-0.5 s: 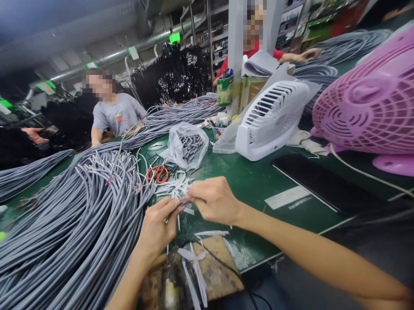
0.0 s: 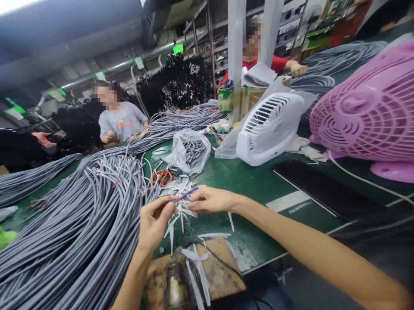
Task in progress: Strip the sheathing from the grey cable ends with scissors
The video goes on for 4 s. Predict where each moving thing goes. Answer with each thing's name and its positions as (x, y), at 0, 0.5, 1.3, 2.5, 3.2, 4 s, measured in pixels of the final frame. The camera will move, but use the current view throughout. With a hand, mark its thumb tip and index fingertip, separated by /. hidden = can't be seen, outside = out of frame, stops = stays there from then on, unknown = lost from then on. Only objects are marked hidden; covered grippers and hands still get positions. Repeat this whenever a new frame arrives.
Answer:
orange-handled scissors: (161, 177) (163, 173) (165, 169) (194, 187) (189, 190) (192, 187)
grey cable with exposed coloured wires: (177, 200) (143, 185) (140, 192) (159, 201) (172, 199) (167, 196)
left hand: (172, 201)/(175, 200) (144, 188)/(145, 184) (146, 197)/(144, 188) (164, 205)/(166, 194) (169, 195)/(174, 193) (169, 196)/(163, 196)

